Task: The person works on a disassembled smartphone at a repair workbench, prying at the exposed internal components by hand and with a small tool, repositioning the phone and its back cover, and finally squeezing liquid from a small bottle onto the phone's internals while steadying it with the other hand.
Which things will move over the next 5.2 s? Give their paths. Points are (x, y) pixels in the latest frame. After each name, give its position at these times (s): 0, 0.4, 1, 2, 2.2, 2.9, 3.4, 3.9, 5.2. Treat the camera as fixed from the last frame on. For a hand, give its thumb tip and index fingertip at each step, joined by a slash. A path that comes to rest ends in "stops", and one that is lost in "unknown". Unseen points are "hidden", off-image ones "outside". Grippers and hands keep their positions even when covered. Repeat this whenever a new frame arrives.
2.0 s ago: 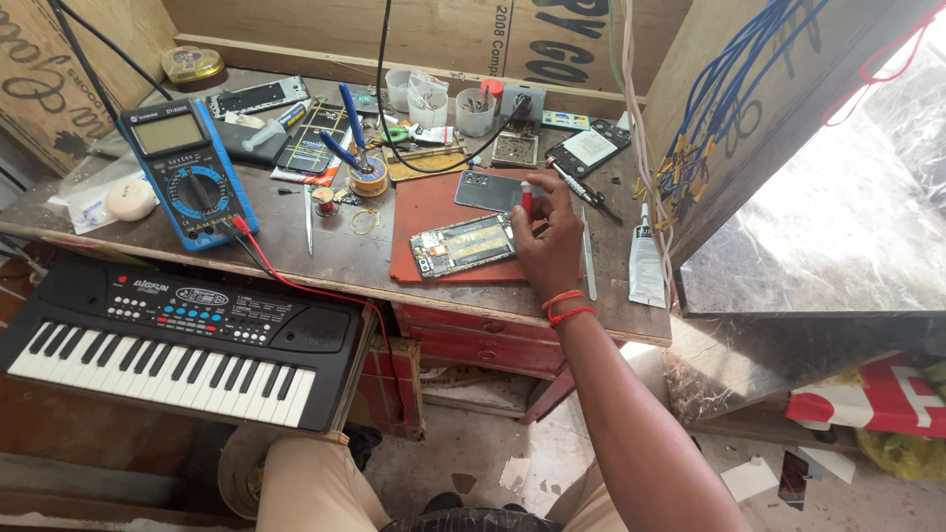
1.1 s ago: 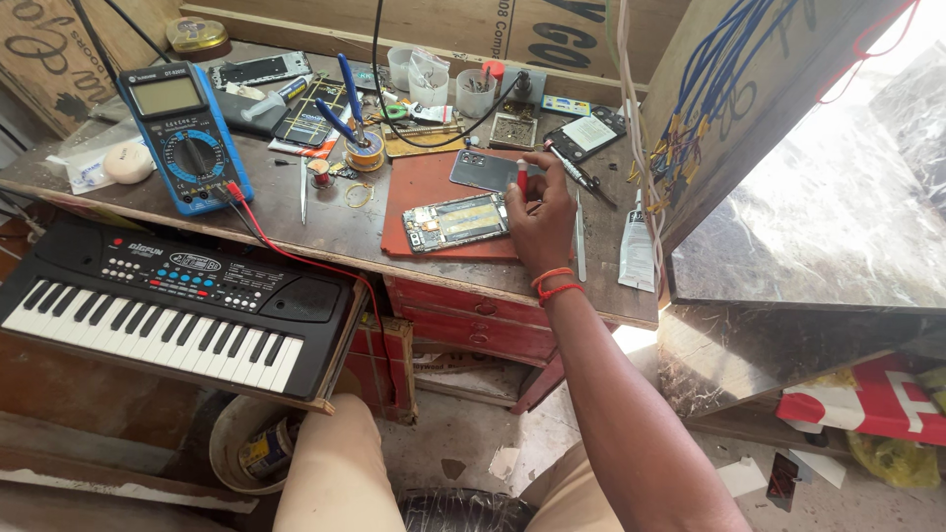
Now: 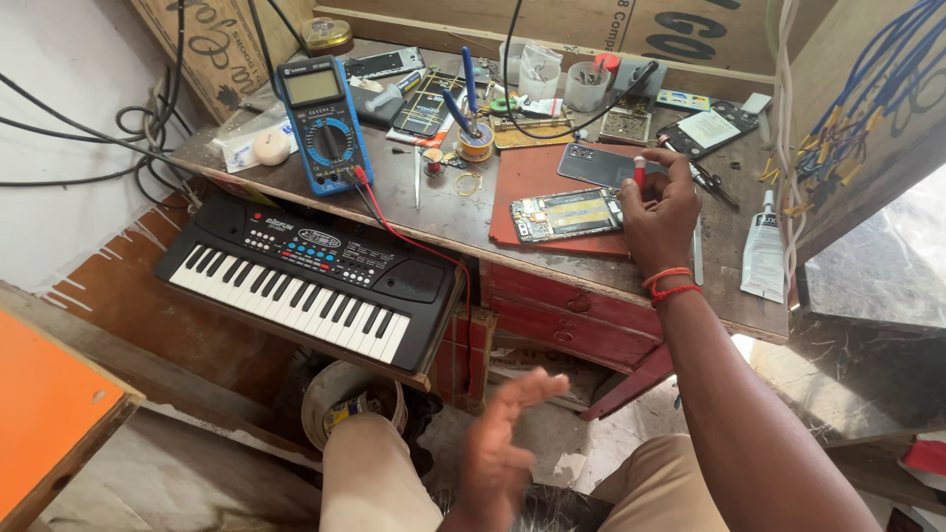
small red screwdriver with silver cap: (639, 174) (641, 175) (642, 173) (669, 165) (646, 144) (672, 112) (704, 107) hidden hidden
white phone battery: (708, 129) (708, 129) (708, 129) (708, 129) (708, 129) hidden hidden hidden (636, 166)
left hand: (522, 453)/(541, 385) (559, 464)/(549, 415) (564, 527)/(563, 488) (514, 231)/(494, 178) (516, 239)/(499, 177) (503, 208)/(481, 176) (508, 185)/(480, 183) (514, 185)/(487, 170) (514, 184)/(492, 170)
right hand: (629, 180)/(644, 157) (632, 181)/(645, 157) (631, 182)/(646, 158) (654, 169)/(677, 152) (628, 158)/(647, 135) (664, 121)/(669, 99) (664, 135)/(696, 114) (684, 142)/(715, 130) (681, 143)/(599, 147)

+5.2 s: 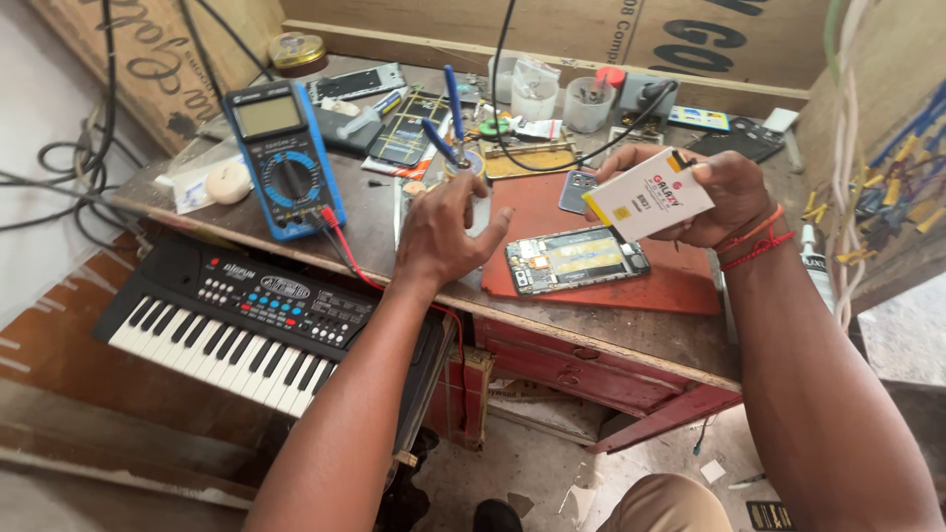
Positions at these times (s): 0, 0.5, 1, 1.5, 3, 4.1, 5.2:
small red screwdriver with silver cap: hidden (630, 166) (592, 189) (572, 202) (641, 155) (640, 164) (625, 179)
white phone battery: (649, 197) (609, 196) (553, 192) (539, 205) (558, 186) (555, 181) (547, 181)
left hand: (508, 216)/(483, 200) (536, 235)/(519, 196) (565, 272)/(539, 181) (554, 255)/(531, 185) (521, 221)/(528, 158) (545, 230)/(510, 180) (535, 230)/(505, 166)
right hand: (704, 173)/(604, 174) (636, 188)/(579, 167) (565, 212)/(550, 177) (540, 227)/(538, 182) (592, 182)/(587, 158) (589, 177)/(588, 164) (580, 211)/(569, 160)

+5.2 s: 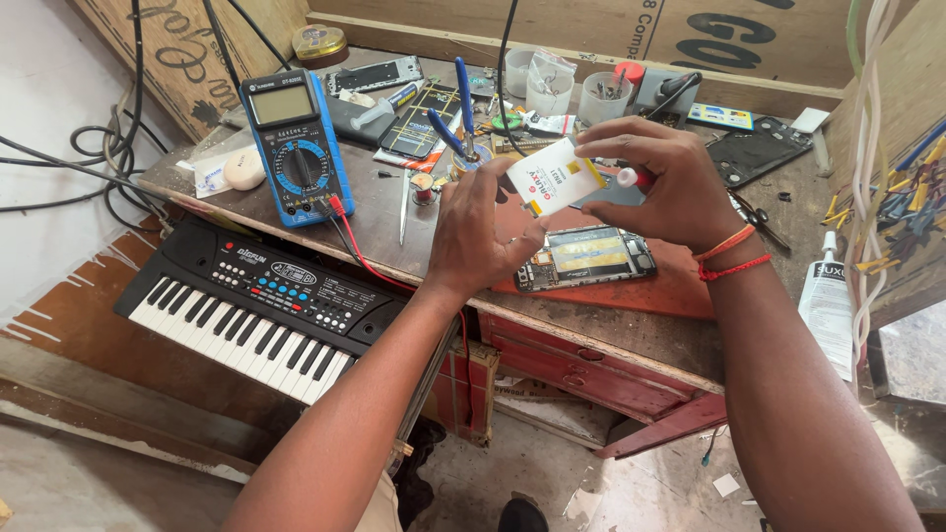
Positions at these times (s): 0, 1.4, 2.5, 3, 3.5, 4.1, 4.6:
small red screwdriver with silver cap: (636, 177) (624, 211) (613, 216) (611, 216) (611, 213) (607, 216) (602, 217)
white phone battery: (556, 177) (604, 240) (595, 250) (592, 250) (592, 250) (594, 253) (598, 259)
left hand: (543, 227)/(514, 161) (538, 233)/(534, 221) (546, 245)/(542, 235) stops
right hand: (589, 209)/(578, 156) (610, 275)/(580, 217) (605, 282)/(580, 229) (607, 282)/(575, 230) (600, 267)/(580, 231) (598, 273)/(576, 236) (583, 254)/(571, 234)

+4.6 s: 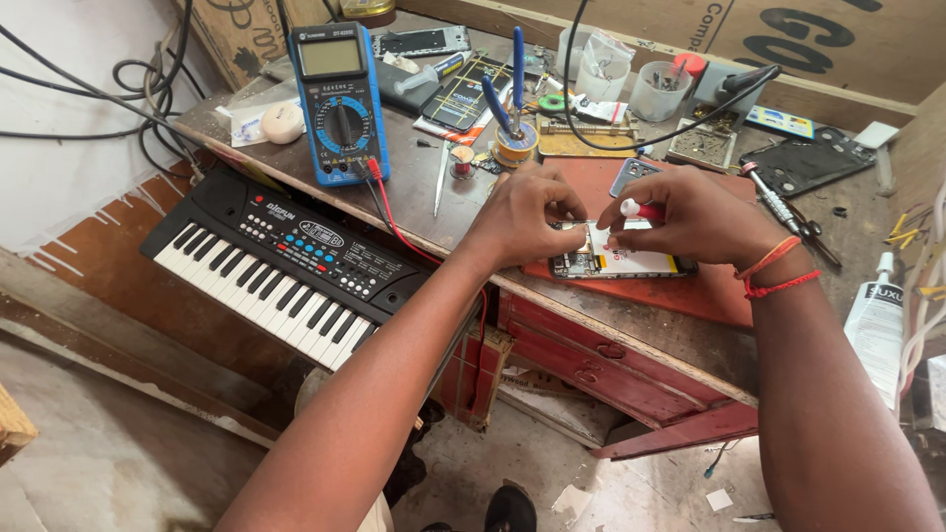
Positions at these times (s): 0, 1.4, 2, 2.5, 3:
left hand: (580, 232)/(576, 222) (593, 221)/(585, 212) (588, 214)/(590, 204) stops
right hand: (617, 248)/(607, 226) (597, 256)/(609, 239) (599, 257)/(619, 236) (597, 253)/(609, 237) (612, 253)/(631, 237)

